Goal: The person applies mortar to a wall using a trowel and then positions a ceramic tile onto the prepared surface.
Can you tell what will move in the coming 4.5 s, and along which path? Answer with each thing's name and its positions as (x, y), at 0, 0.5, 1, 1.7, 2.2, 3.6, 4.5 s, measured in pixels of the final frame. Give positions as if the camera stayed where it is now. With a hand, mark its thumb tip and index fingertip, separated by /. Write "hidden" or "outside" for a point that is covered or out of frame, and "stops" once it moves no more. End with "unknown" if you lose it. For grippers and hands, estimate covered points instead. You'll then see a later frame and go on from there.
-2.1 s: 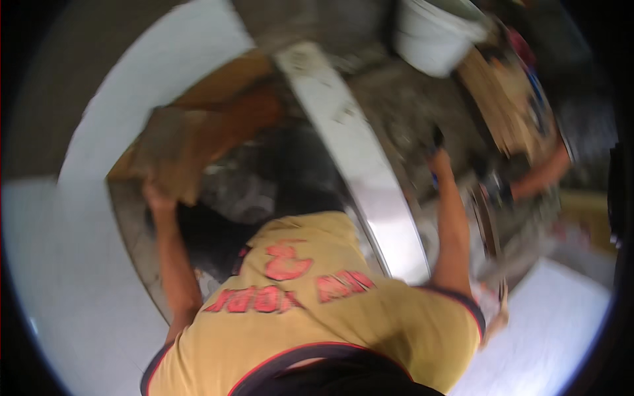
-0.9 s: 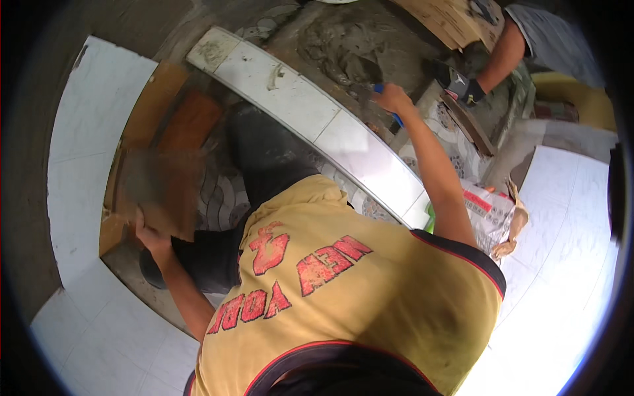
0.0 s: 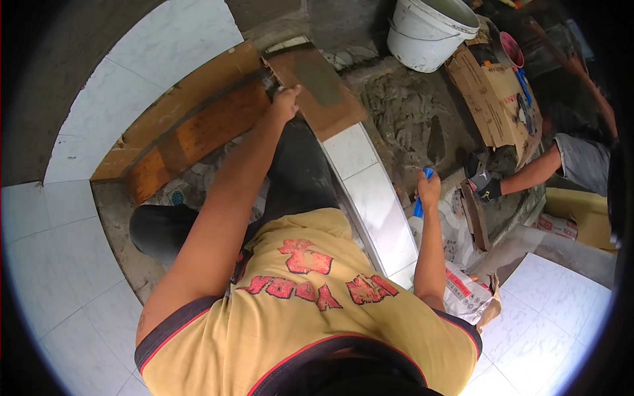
blue-handled trowel: (430, 168) (415, 151) (398, 148) (410, 148) (404, 148) (440, 151) (421, 175)
left hand: (301, 86)/(299, 85) (282, 91)/(278, 87) (182, 128)/(183, 128) (137, 197)/(142, 198) (136, 204)/(151, 207) (284, 102)/(280, 98) (176, 173)/(180, 180)
right hand: (419, 169)/(423, 175) (412, 148)/(415, 164) (393, 151)/(399, 160) (404, 147)/(407, 156) (398, 143)/(398, 151) (430, 147)/(440, 155) (414, 171)/(412, 180)

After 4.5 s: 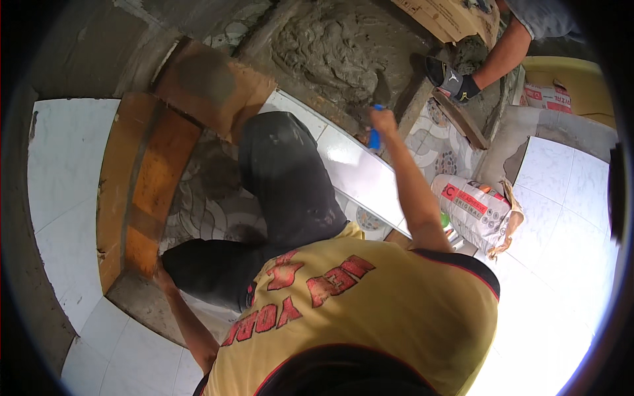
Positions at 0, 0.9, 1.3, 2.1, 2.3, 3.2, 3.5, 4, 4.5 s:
blue-handled trowel: (378, 105) (364, 107) (362, 132) hidden hidden hidden hidden hidden hidden
ceramic tile with terracotta grid back: hidden hidden hidden (337, 358) (337, 358) (342, 352) (341, 345) (328, 381) outside
left hand: (159, 251)/(167, 251) (160, 237)/(170, 229) (164, 229)/(172, 219) (283, 354)/(289, 352) (344, 353)/(354, 359) (350, 349)/(363, 355) (335, 339)/(341, 340) (335, 395)/(343, 395) outside
right hand: (368, 105)/(371, 114) (354, 110)/(357, 121) (357, 122)/(366, 118) (224, 97)/(226, 88) (214, 102)/(216, 93) (225, 80)/(229, 72) (243, 66)/(246, 60) (244, 110)/(249, 112) (231, 122)/(232, 119)

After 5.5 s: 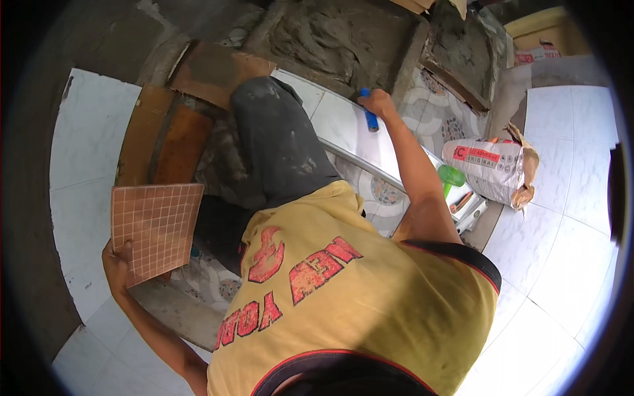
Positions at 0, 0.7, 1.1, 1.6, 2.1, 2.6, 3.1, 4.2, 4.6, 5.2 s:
blue-handled trowel: (365, 92) (394, 57) (389, 73) (381, 54) (333, 62) (361, 90) (356, 55) (396, 106) (358, 81) (364, 84)
ceramic tile with terracotta grid back: (155, 230) (127, 210) (219, 89) (277, 49) (269, 58) (270, 55) (265, 54) (265, 53) (262, 51) (260, 57)
left hand: (127, 238)/(126, 231) (100, 250)/(100, 245) (165, 123)/(172, 110) (263, 56)/(271, 48) (260, 67)/(266, 59) (260, 67)/(265, 58) (258, 64)/(263, 55) (268, 63)/(272, 55) (273, 69)/(277, 62) (264, 69)/(268, 60)
right hand: (363, 99)/(373, 97) (381, 76)/(384, 81) (382, 81)/(386, 85) (373, 66)/(382, 66) (337, 85)/(344, 73) (360, 112)/(369, 100) (366, 47)/(358, 65) (397, 120)/(409, 118) (359, 92)/(368, 85) (355, 92)/(359, 100)

